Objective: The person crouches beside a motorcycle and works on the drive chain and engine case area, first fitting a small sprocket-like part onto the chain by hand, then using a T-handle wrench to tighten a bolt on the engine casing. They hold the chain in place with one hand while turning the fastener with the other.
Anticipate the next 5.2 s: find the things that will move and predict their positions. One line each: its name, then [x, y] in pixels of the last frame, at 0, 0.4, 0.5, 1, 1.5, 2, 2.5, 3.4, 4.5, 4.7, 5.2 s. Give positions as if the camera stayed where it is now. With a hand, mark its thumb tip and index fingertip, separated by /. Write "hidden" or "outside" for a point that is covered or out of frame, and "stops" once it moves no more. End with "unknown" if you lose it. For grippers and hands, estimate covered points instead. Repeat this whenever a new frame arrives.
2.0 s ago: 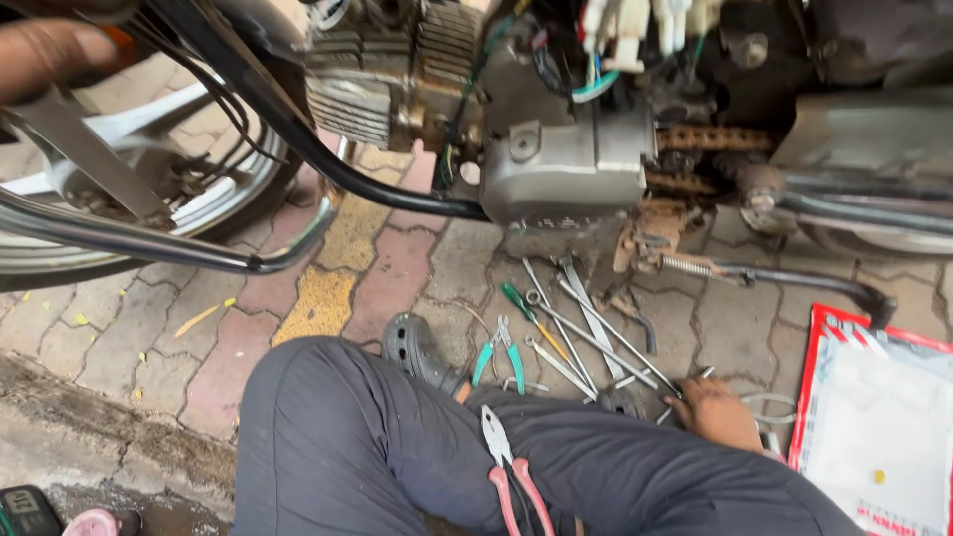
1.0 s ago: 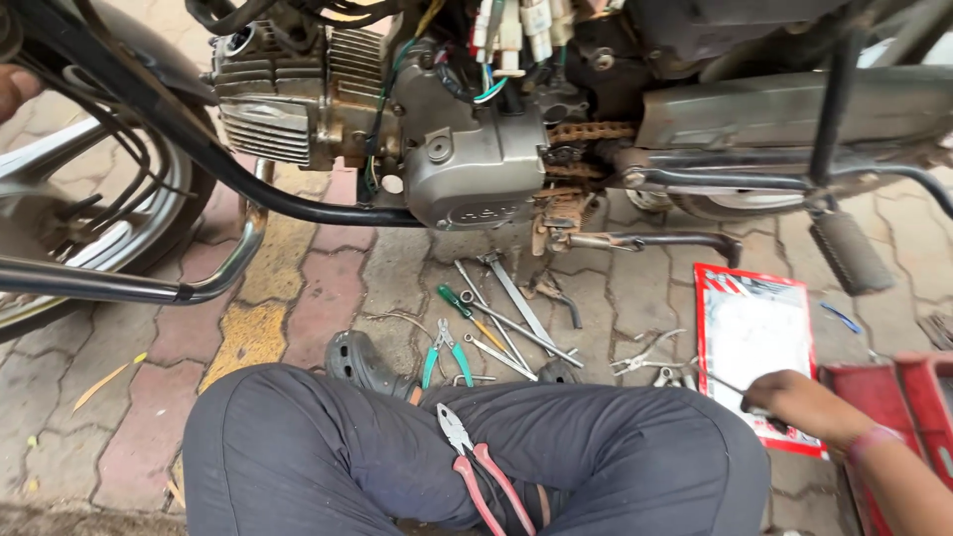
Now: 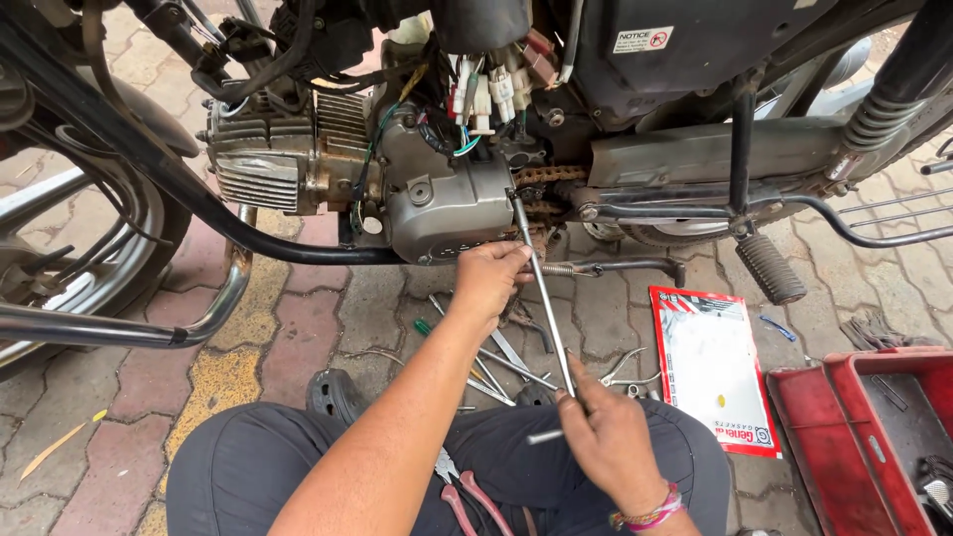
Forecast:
T-handle socket wrench: [545, 305] [551, 308] [551, 307] [547, 311] [551, 308] [551, 311] [550, 307] [552, 311] [564, 311] [566, 311] [575, 314]
left hand: [529, 251]/[531, 248] [572, 326]/[581, 340] [575, 335]/[585, 350] [572, 332]/[574, 348] [584, 365]/[583, 377] [583, 355]/[581, 370] [575, 339]/[576, 357] [573, 324]/[575, 339] [656, 338]/[641, 217] [814, 306]/[904, 161] [560, 366]/[527, 325]
right hand: [563, 395]/[570, 356] [567, 391]/[576, 355] [566, 384]/[572, 350] [593, 411]/[568, 412] [628, 434]/[618, 411] [559, 455]/[549, 433] [602, 442]/[600, 407] [599, 405]/[560, 434] [610, 373]/[580, 360] [619, 374]/[586, 354] [615, 362]/[579, 365]

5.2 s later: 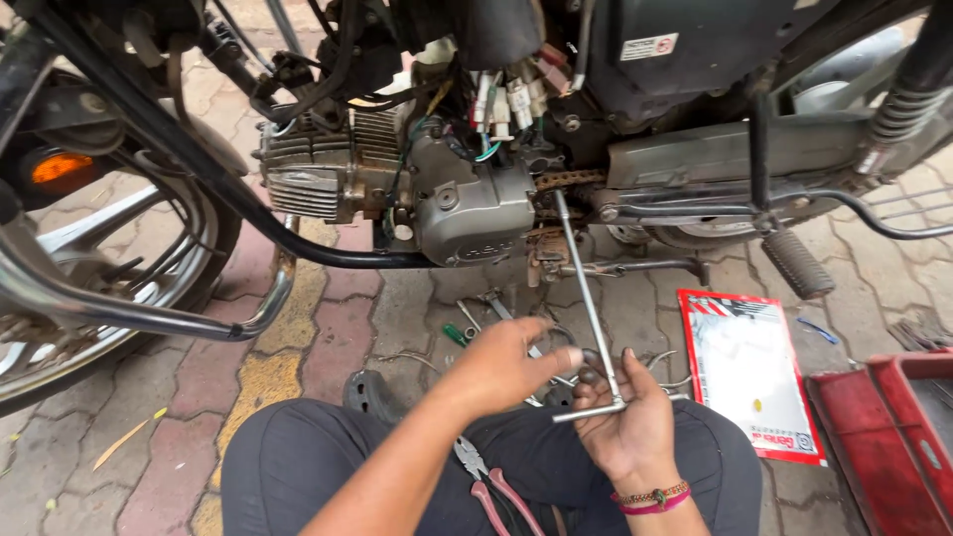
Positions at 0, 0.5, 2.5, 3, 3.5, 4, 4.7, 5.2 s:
T-handle socket wrench: [590, 310] [585, 312] [589, 278] [583, 276] [580, 272] [596, 293] [583, 321] [579, 314]
left hand: [573, 356]/[542, 320] [594, 299]/[597, 308] [682, 397]/[658, 369] [687, 400]/[632, 413] [680, 392]/[638, 402] [670, 419]/[649, 417] [577, 290]/[579, 285] [584, 309]/[584, 316]
right hand: [630, 355]/[594, 359] [666, 417]/[658, 410] unknown

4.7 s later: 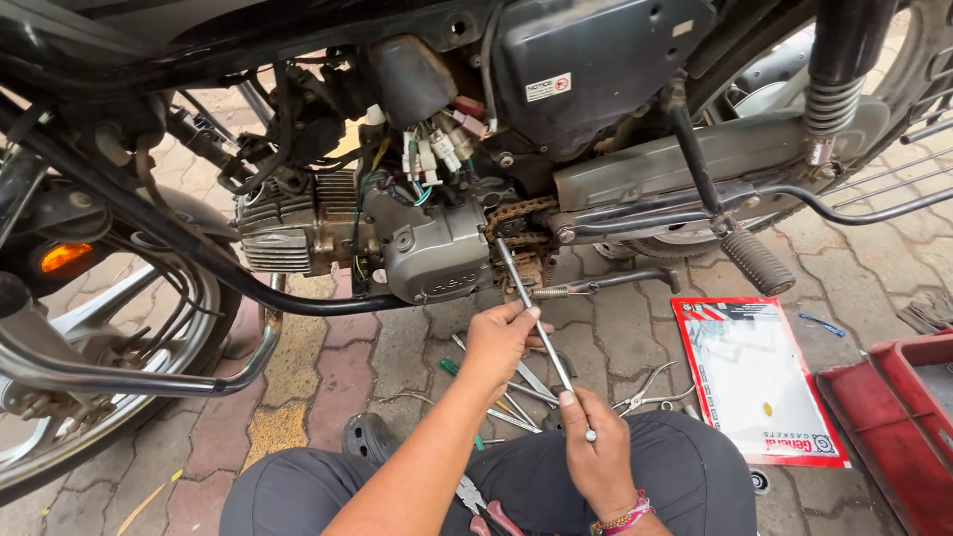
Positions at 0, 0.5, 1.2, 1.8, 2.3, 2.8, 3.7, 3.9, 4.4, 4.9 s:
left hand: [536, 310]/[542, 305] [546, 327]/[550, 334] [560, 344]/[562, 365] [562, 344]/[563, 366] [554, 345]/[559, 365] [556, 345]/[560, 365] [558, 346]/[561, 364] [554, 344]/[558, 362] [547, 339]/[552, 359] [543, 339]/[548, 360]
right hand: [565, 397]/[563, 391] [555, 390]/[553, 385] [578, 432]/[566, 449] [584, 443]/[599, 434] [582, 432]/[584, 444] [581, 435]/[579, 443] [601, 425]/[569, 440] [578, 439]/[557, 460] [586, 430]/[565, 458] [578, 442]/[558, 462]

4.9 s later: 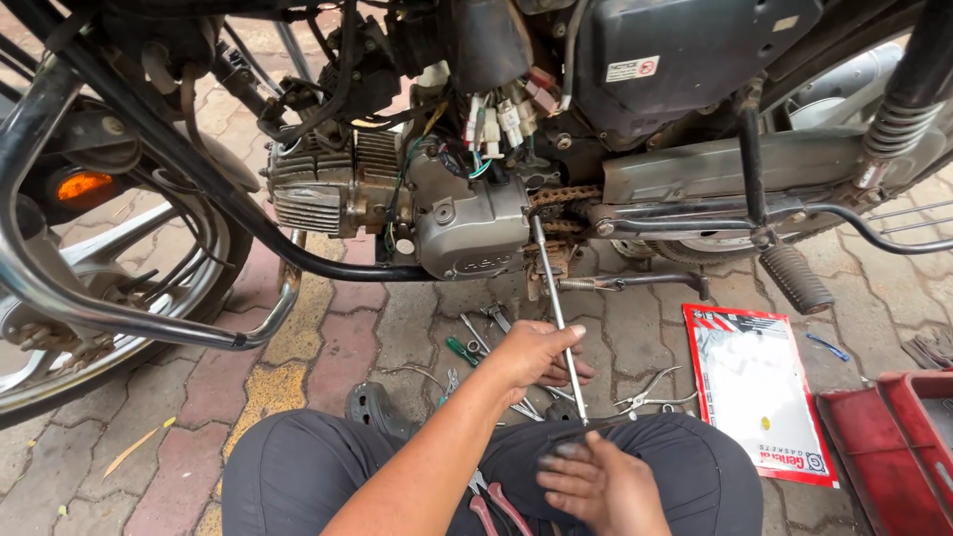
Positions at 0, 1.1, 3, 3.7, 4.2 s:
T-handle socket wrench: [561, 323] [564, 327] [544, 335] [735, 400] [681, 401]
left hand: [578, 327]/[578, 348] [634, 445]/[595, 347] [636, 425]/[614, 413] [537, 411]/[500, 330] [478, 443]/[457, 390]
right hand: [595, 434]/[571, 451] [571, 402]/[578, 384] [484, 526]/[491, 517] [831, 464]/[783, 459] [741, 516]/[715, 514]

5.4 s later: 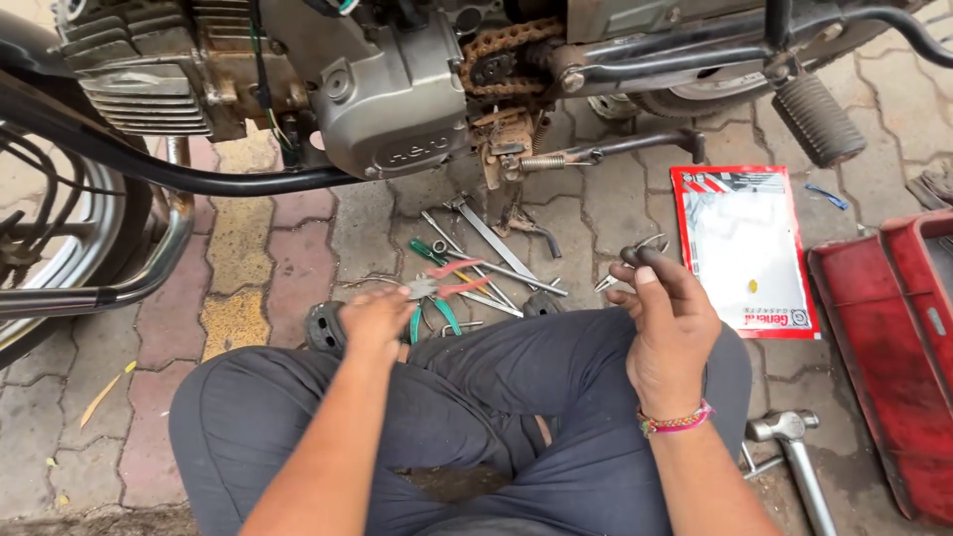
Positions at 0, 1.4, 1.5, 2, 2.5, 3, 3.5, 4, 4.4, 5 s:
small black sprocket-like part: [640, 258] hidden hidden hidden hidden hidden hidden hidden hidden [479, 44]
left hand: [403, 291]/[385, 292] [436, 52]/[444, 18] [431, 53]/[444, 16] [430, 62]/[439, 27] [429, 72]/[437, 31] [436, 65]/[446, 27] [482, 33]/[484, 20] [484, 44]/[479, 36] [486, 73]/[492, 28] [520, 150]/[472, 89]
right hand: [643, 272]/[642, 253] [456, 65]/[453, 61] [455, 61]/[455, 60] [455, 67]/[454, 73] [456, 72]/[459, 74] [461, 66]/[461, 68] [463, 70]/[473, 66] [476, 74]/[481, 60] [472, 72]/[475, 62] [477, 50]/[483, 47]

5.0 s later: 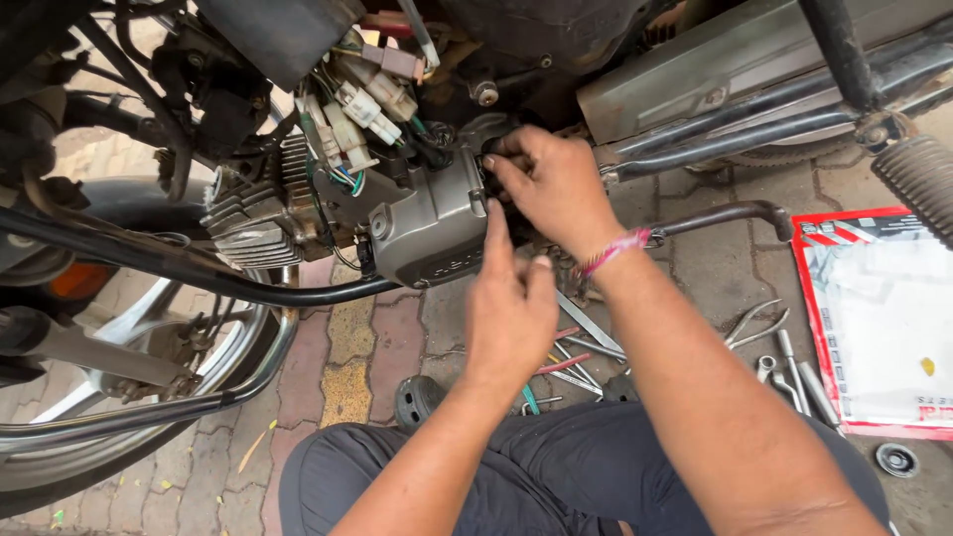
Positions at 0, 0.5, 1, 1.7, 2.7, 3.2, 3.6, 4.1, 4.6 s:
left hand: [541, 264]/[487, 203] [552, 244]/[473, 183] [551, 239]/[475, 181] [556, 235]/[478, 185] [558, 243]/[494, 197] [554, 239]/[490, 183] stops
right hand: [491, 158]/[499, 151] [489, 168]/[497, 158] [486, 169]/[501, 163] stops

